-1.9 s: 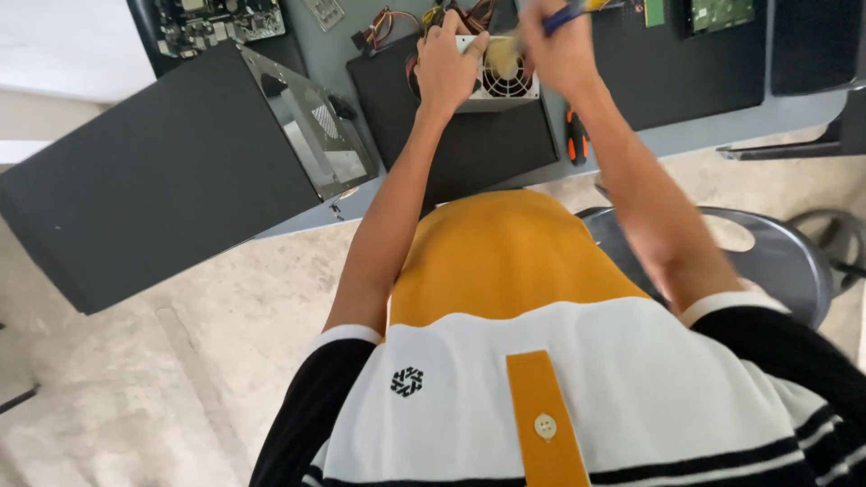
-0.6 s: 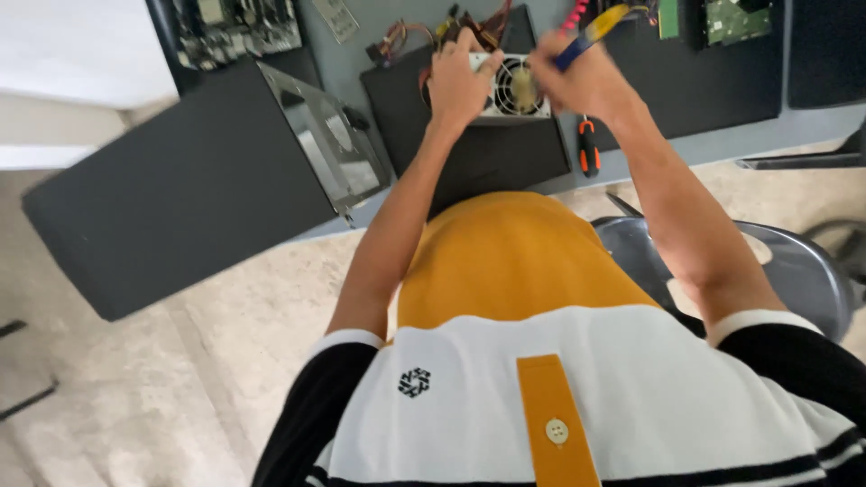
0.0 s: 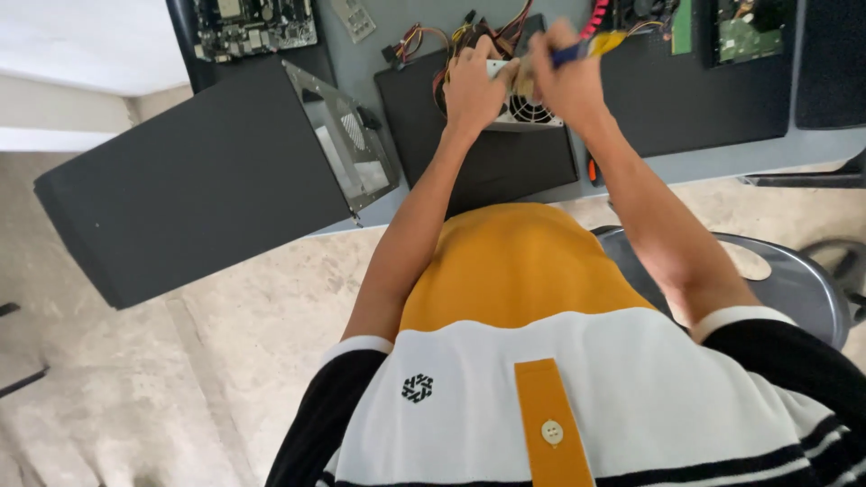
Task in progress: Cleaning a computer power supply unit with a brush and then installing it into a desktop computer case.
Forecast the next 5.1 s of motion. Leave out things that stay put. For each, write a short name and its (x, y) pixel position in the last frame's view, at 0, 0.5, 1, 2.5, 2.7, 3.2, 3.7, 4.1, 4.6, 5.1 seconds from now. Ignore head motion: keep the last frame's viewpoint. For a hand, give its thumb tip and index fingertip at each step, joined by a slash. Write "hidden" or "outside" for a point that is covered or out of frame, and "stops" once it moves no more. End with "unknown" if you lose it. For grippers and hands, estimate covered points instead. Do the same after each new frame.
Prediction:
brush with blue and yellow handle: (563, 57) (575, 67) (571, 69) hidden (617, 94) (608, 91) (589, 70) (568, 90) (567, 71) (609, 56)
left hand: (514, 60)/(496, 67) (520, 59)/(500, 69) (520, 61)/(498, 68) (515, 61)/(501, 39) (517, 61)/(503, 53) (510, 65)/(497, 67) (510, 69)/(493, 73) (512, 71)/(497, 53) (520, 67)/(507, 61) (520, 64)/(499, 72)
right hand: (530, 44)/(542, 62) (538, 61)/(546, 83) (532, 71)/(548, 89) unknown

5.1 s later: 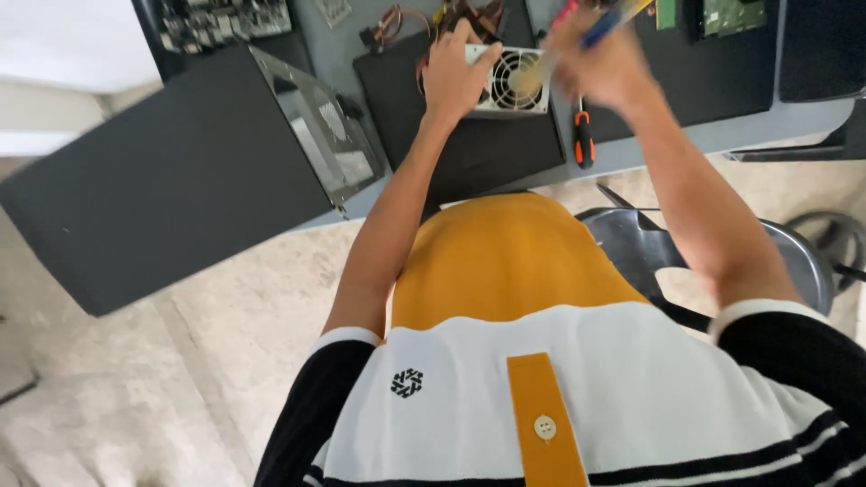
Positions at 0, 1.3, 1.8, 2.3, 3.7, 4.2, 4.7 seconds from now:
brush with blue and yellow handle: (585, 38) (680, 147) (692, 165) (670, 85) hidden hidden hidden
black case side panel: (463, 124) (463, 124) (463, 124) (463, 124) (416, 99) (441, 132) (451, 199)
right hand: (563, 19)/(572, 51) (669, 123)/(655, 130) (675, 148)/(671, 144) (663, 80)/(660, 75) (436, 26)/outside (503, 123)/(542, 105) (522, 178)/(559, 136)

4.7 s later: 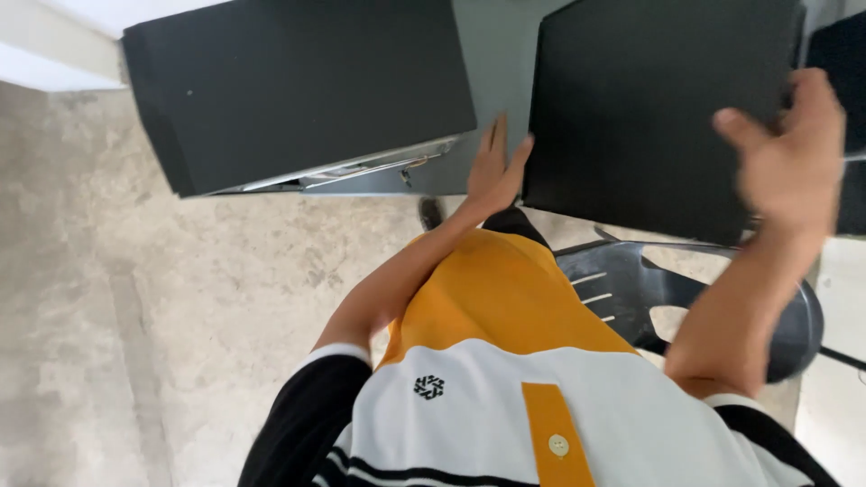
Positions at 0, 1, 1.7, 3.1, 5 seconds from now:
black case side panel: (649, 115) (625, 158) (596, 172) (600, 185) (832, 198)
black desktop computer case: (300, 92) (300, 92) (327, 162) (320, 172) (522, 128)
left hand: (528, 136)/(505, 114) (497, 161)/(482, 186) (422, 161)/(406, 149) (411, 135)/(394, 133) (561, 87)/(548, 95)
right hand: (712, 109)/(765, 69) (731, 169)/(744, 144) (655, 189)/(670, 196) (640, 209)/(642, 199) outside

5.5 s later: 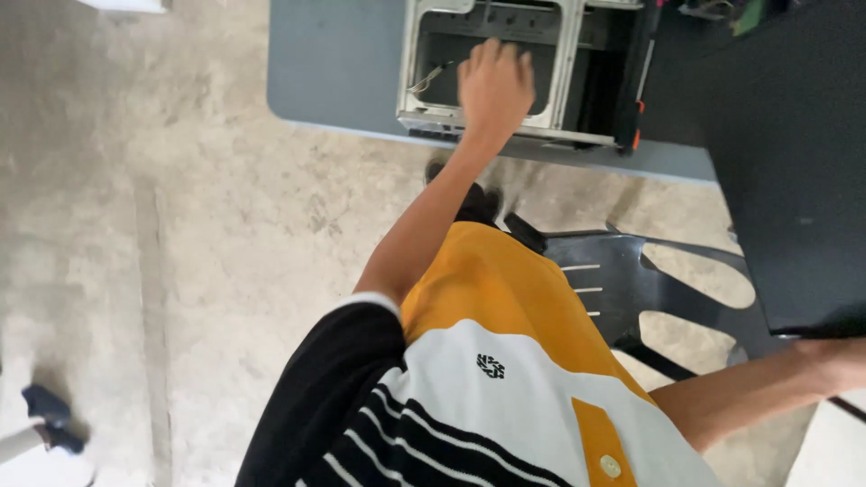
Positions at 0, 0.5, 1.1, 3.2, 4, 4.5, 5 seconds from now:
black case side panel: (772, 140) (740, 89) (731, 48) (608, 77) (534, 90) (514, 94) (514, 24)
black desktop computer case: (521, 57) (497, 62) (458, 46) stops
left hand: (525, 53)/(510, 56) (477, 99)/(430, 132) outside (403, 115)/(451, 74) unknown

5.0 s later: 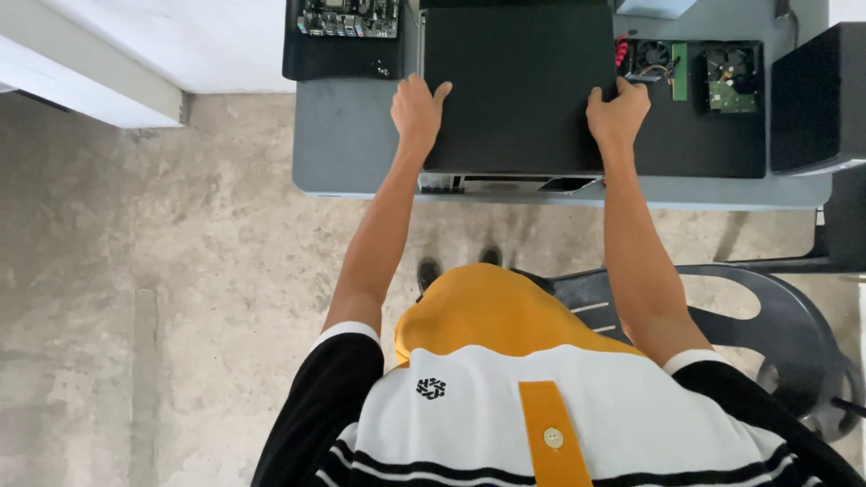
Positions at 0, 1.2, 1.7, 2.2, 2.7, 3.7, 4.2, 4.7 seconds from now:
black case side panel: (518, 89) (519, 91) (518, 93) (518, 95) (514, 99) (516, 99) (516, 102) (511, 130)
left hand: (449, 85)/(425, 96) (448, 179)/(412, 125) (441, 178)/(418, 131) (443, 177)/(418, 131) (441, 180)/(417, 134) (444, 184)/(416, 141) (444, 188)/(412, 151) (434, 177)/(410, 150)
right hand: (599, 85)/(618, 106) (570, 181)/(621, 128) (578, 182)/(603, 133) (579, 184)/(602, 135) (575, 185)/(597, 139) (597, 8)/(604, 28) (602, 45)/(598, 41) (625, 114)/(603, 113)

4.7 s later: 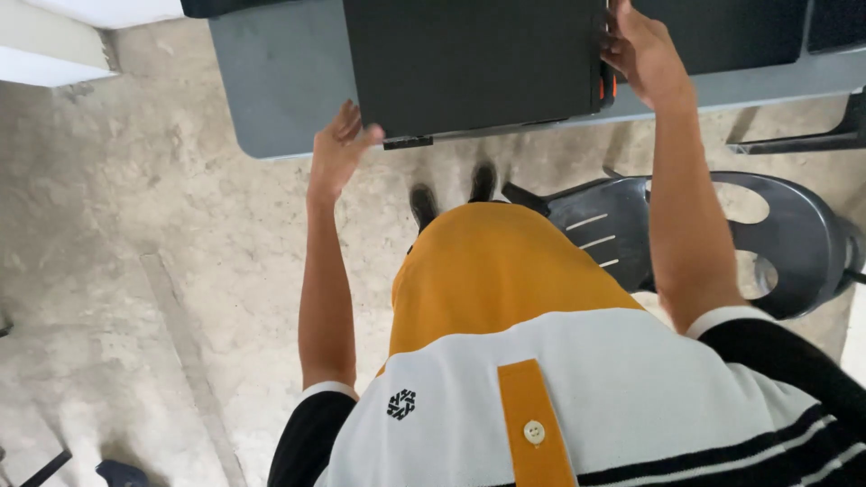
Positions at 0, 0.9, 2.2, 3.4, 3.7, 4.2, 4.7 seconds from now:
black case side panel: (476, 47) (501, 3) (551, 40) (544, 34) (539, 29) (529, 29) (522, 59)
black desktop computer case: (479, 54) outside (511, 25) (517, 23) (515, 21) (510, 22) (519, 56)
left hand: (388, 130)/(356, 94) (339, 74)/(347, 74) (339, 3)/(335, 3) (315, 1)/outside outside outside outside
right hand: (620, 11)/(593, 7) outside/(617, 25) (671, 17)/(667, 38) (671, 7)/(674, 27) (669, 4)/(668, 33) (664, 0)/(659, 18) (681, 29)/(655, 53)

